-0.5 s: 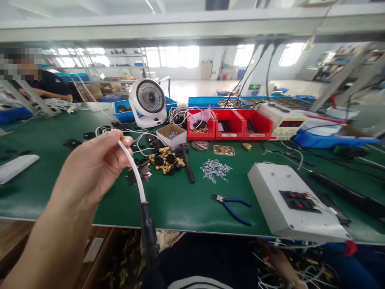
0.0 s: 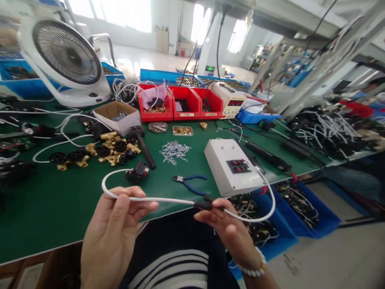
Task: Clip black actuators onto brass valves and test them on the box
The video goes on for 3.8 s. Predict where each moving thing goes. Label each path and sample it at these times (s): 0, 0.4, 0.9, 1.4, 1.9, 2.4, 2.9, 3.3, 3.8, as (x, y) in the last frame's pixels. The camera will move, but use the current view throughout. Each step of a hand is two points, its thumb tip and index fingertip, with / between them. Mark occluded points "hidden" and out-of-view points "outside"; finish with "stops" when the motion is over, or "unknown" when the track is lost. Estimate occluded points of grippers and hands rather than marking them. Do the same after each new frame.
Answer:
black actuator with white cable: (138, 173) (144, 172) (122, 179) (119, 179) (114, 180) (123, 179) (166, 197) (170, 205) (178, 212)
white test lead with black connector: (250, 220) (244, 207) (237, 200) (236, 198) (234, 199) (216, 206) (216, 206) (216, 206) hidden
left hand: (126, 191)/(130, 193) (160, 254)/(155, 249) (183, 213)/(188, 201) (185, 214)/(188, 205) (179, 210)/(180, 201) (132, 180)/(115, 170) (169, 211)/(156, 181) (174, 220)/(162, 186) (180, 234)/(169, 192)
right hand: (232, 223)/(219, 208) (204, 203)/(212, 190) (231, 201)/(219, 192) (228, 206)/(214, 200) (216, 207)/(203, 210) (235, 150)/(233, 147) (223, 140)/(223, 147) (236, 133)/(234, 140) (188, 247)/(185, 182)

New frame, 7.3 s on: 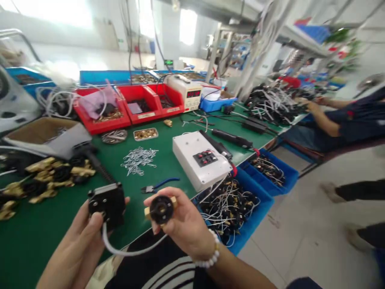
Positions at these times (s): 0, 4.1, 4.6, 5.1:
black actuator with white cable: hidden (124, 205) (115, 211) (117, 211)
brass valve with black collar: (161, 209) (139, 230) (132, 240) (133, 238)
right hand: (160, 230)/(158, 196) (135, 237)/(138, 214) (145, 202)/(134, 194) (131, 181)/(127, 181)

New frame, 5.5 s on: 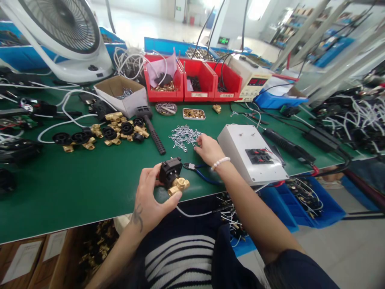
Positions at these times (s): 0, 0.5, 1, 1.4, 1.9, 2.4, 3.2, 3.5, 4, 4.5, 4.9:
black actuator with white cable: (171, 170) (172, 171) (173, 173) (178, 178) (178, 178) (174, 172) (173, 172) (173, 172) (176, 171) stops
brass valve with black collar: (178, 186) (178, 188) (183, 195) (189, 203) (188, 203) (181, 189) stops
blue-handled cutting pliers: (202, 171) (202, 171) hidden hidden hidden (200, 170) (203, 172) (202, 173) (218, 158) (280, 141) (272, 141)
small metal retaining clip: (196, 143) (193, 148) (185, 176) (181, 184) (179, 187) (177, 179) hidden hidden (176, 178) stops
left hand: (176, 190)/(164, 165) (176, 190)/(165, 164) (181, 198)/(166, 163) (187, 203)/(170, 165) (186, 203)/(172, 166) (180, 191)/(170, 162) stops
right hand: (199, 147)/(197, 143) (193, 151)/(192, 152) (193, 171)/(188, 170) (189, 177)/(185, 179) (187, 180)/(180, 185) (195, 178)/(199, 155) (210, 174)/(202, 165) (213, 170)/(207, 163) (214, 161)/(209, 158) (223, 155)/(220, 145) (222, 157)/(218, 151)

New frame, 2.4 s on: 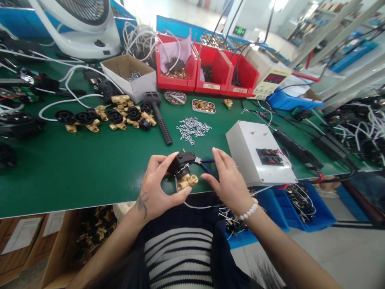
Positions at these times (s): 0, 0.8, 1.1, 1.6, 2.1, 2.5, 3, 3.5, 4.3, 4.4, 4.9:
black actuator with white cable: (182, 163) (180, 163) (180, 163) (183, 163) (183, 162) (183, 161) (184, 162) (184, 162) (190, 162) stops
blue-handled cutting pliers: (206, 164) (210, 167) (210, 167) (229, 154) (304, 141) (294, 140) (210, 168) (285, 139) (203, 179) (204, 178) (290, 145)
left hand: (186, 184)/(178, 153) (183, 184)/(178, 153) (183, 184)/(178, 153) (183, 184)/(179, 153) (184, 184)/(180, 153) (184, 184)/(180, 153) (184, 184)/(181, 153) (185, 184)/(181, 153) (191, 184)/(187, 170) (192, 185)/(187, 171) (192, 185)/(184, 173)
right hand: (201, 171)/(207, 148) (219, 169)/(212, 159) (224, 165)/(218, 157) (226, 156)/(222, 152) (238, 150)/(236, 140) (237, 152)/(234, 146) (221, 162)/(214, 160) (234, 153)/(232, 148) (196, 192)/(187, 169) (196, 192)/(187, 170) (236, 155)/(235, 148)

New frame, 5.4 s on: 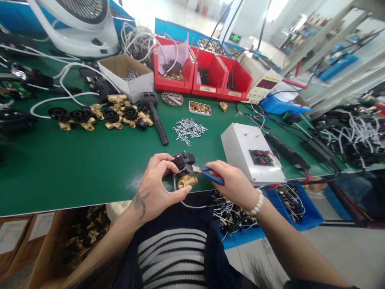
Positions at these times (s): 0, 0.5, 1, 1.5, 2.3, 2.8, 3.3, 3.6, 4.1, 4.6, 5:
blue-handled cutting pliers: (206, 173) (260, 160) (204, 171) (226, 162) (260, 157) (206, 173) (242, 164) (225, 166) (200, 184) (216, 168) (204, 176)
left hand: (186, 184)/(177, 173) (186, 184)/(176, 172) (187, 184)/(180, 156) (186, 183)/(177, 173) (185, 183)/(175, 177) (185, 184)/(174, 177) (184, 184)/(173, 179) (186, 183)/(176, 173) (187, 186)/(177, 178) stops
right hand: (218, 168)/(211, 166) (232, 158)/(230, 155) (223, 163)/(214, 162) (228, 161)/(221, 159) (228, 161)/(224, 158) (221, 168)/(213, 166) (222, 166)/(214, 162) (201, 181)/(196, 157) (190, 189)/(180, 175) (219, 167)/(212, 164) (222, 171)/(214, 170)

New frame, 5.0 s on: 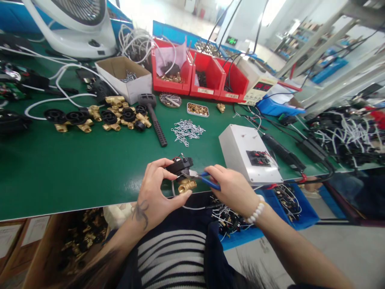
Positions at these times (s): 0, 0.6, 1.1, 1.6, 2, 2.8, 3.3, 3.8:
black actuator with white cable: (180, 165) (180, 166) (178, 167) (180, 166) (178, 166) (180, 169) (185, 166) (200, 170)
brass valve with black collar: (187, 185) (186, 185) (186, 188) (186, 185) (186, 185) (186, 190) (194, 190) (202, 199)
blue-handled cutting pliers: (203, 177) (248, 167) (202, 178) (240, 170) (222, 170) (192, 186) (220, 157) (220, 157)
left hand: (185, 187)/(175, 180) (184, 187)/(173, 180) (184, 187)/(172, 180) (183, 187)/(172, 180) (183, 187)/(172, 181) (183, 187)/(173, 181) (192, 190)/(184, 183) (199, 192)/(198, 191)
right hand: (221, 172)/(213, 172) (224, 166)/(219, 163) (218, 170)/(209, 170) (221, 166)/(214, 164) (219, 170)/(212, 167) (205, 179)/(198, 176) (204, 176)/(198, 151) (204, 184)/(205, 152)

